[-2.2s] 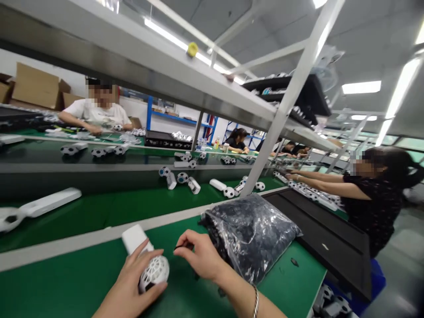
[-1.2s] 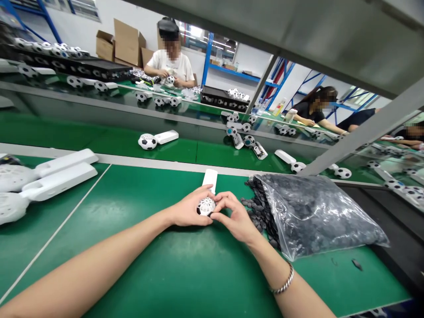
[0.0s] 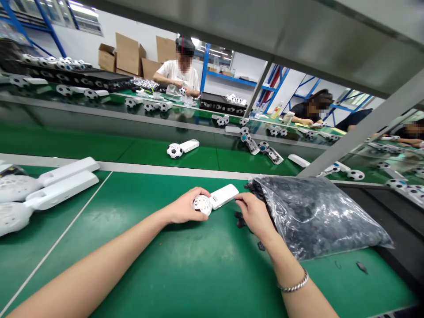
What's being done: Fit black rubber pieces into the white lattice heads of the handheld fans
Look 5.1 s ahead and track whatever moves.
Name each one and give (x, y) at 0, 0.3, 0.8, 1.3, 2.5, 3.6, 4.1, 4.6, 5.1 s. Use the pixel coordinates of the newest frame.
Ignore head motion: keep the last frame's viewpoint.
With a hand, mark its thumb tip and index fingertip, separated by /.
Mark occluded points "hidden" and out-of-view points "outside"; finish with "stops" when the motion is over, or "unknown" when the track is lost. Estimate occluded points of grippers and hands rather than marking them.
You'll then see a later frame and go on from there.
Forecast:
white handheld fan with soccer-ball head: (213, 201) (214, 202) (211, 204) (209, 204) (209, 200) (226, 157) stops
white handheld fan with soccer-ball head: hidden hidden hidden hidden (26, 133) (26, 133) (58, 134) (112, 160) (196, 200)
left hand: (207, 219)/(211, 199) (203, 214)/(208, 193) (211, 220)/(211, 196) (208, 218)/(211, 197) (207, 215)/(211, 198) (89, 141)/(81, 136) (65, 140)/(53, 139) unknown
right hand: (239, 202)/(233, 199) (221, 210)/(218, 210) (212, 214)/(208, 213) (211, 213)/(211, 209) (210, 211)/(213, 208) unknown

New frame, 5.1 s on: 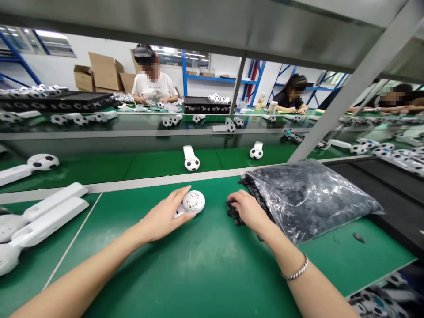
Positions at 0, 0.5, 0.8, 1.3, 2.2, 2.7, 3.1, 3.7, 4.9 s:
white handheld fan with soccer-ball head: (186, 206) (194, 206) (192, 209) (193, 213) (190, 207) (192, 206) (192, 207) (193, 206) (197, 205)
left hand: (191, 212)/(190, 188) (208, 214)/(201, 190) (203, 216)/(199, 192) (209, 224)/(205, 197) (188, 212)/(206, 197) (190, 212)/(207, 197) (208, 225)/(206, 197) (210, 222)/(206, 200) (200, 230)/(210, 208)
right hand: (236, 203)/(228, 203) (230, 200)/(227, 197) (219, 211)/(217, 211) (207, 219)/(205, 214) (229, 203)/(227, 203) (219, 212)/(214, 209) (215, 212)/(212, 211) (208, 217)/(214, 207) (229, 199)/(225, 199)

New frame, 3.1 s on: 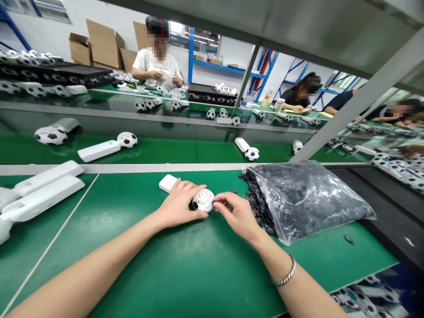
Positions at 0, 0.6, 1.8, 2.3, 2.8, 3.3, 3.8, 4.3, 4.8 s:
white handheld fan with soccer-ball head: (193, 196) (194, 195) (200, 194) (200, 195) (200, 195) (200, 194) stops
left hand: (207, 216)/(207, 188) (210, 212)/(207, 190) (199, 220)/(210, 199) (198, 220)/(209, 199) (200, 219)/(210, 197) (208, 217)/(210, 199) (210, 220)/(211, 199) (202, 209)/(202, 189) (199, 211)/(203, 190)
right hand: (216, 203)/(213, 202) (208, 208)/(215, 198) (230, 192)/(225, 191) (217, 203)/(218, 200) (219, 202)/(216, 202) (208, 211)/(211, 210) (226, 197)/(227, 192) (236, 201)/(233, 201) (229, 205)/(228, 205)

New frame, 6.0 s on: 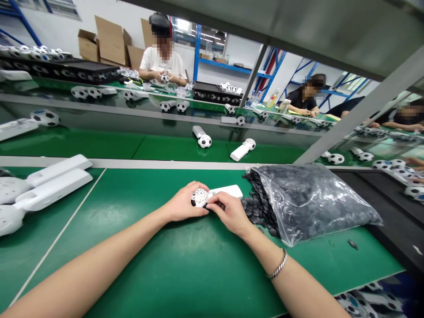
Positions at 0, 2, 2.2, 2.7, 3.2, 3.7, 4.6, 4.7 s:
white handheld fan with soccer-ball head: (211, 196) (169, 144) stops
white handheld fan with soccer-ball head: (38, 198) (38, 198) (27, 205) (132, 198) (189, 198) (194, 202) stops
left hand: (206, 211)/(209, 193) (116, 174)/(111, 154) (11, 223)/(17, 201) (143, 213)/(149, 191) (206, 206)/(199, 187) (209, 213)/(207, 188) stops

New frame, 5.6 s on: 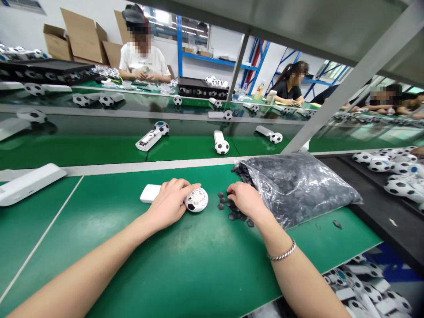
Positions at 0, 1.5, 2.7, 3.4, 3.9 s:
white handheld fan with soccer-ball head: (182, 197) (184, 193) (193, 193) (193, 192) (190, 185)
left hand: (182, 200)/(200, 186) (203, 210)/(201, 189) (197, 216)/(208, 196) (202, 215)/(202, 192) (195, 206)/(199, 188)
right hand: (230, 196)/(229, 196) (204, 203)/(202, 190) (206, 210)/(202, 211) (225, 186)/(226, 187) (223, 194)/(218, 195)

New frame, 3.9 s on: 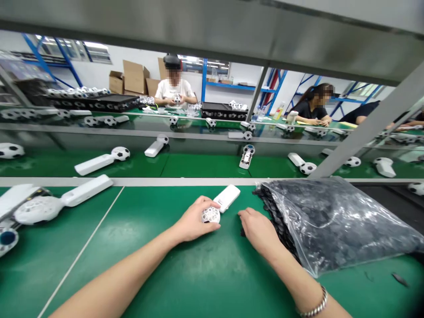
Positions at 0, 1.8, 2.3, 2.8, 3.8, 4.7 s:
white handheld fan with soccer-ball head: (219, 207) (209, 160) stops
white handheld fan with soccer-ball head: (66, 199) hidden hidden hidden (208, 222) (205, 216)
right hand: (245, 217)/(239, 218) (257, 244)/(248, 228) (246, 226)/(243, 221) (235, 219)/(229, 219) (223, 230)/(227, 230) (238, 234)/(239, 232)

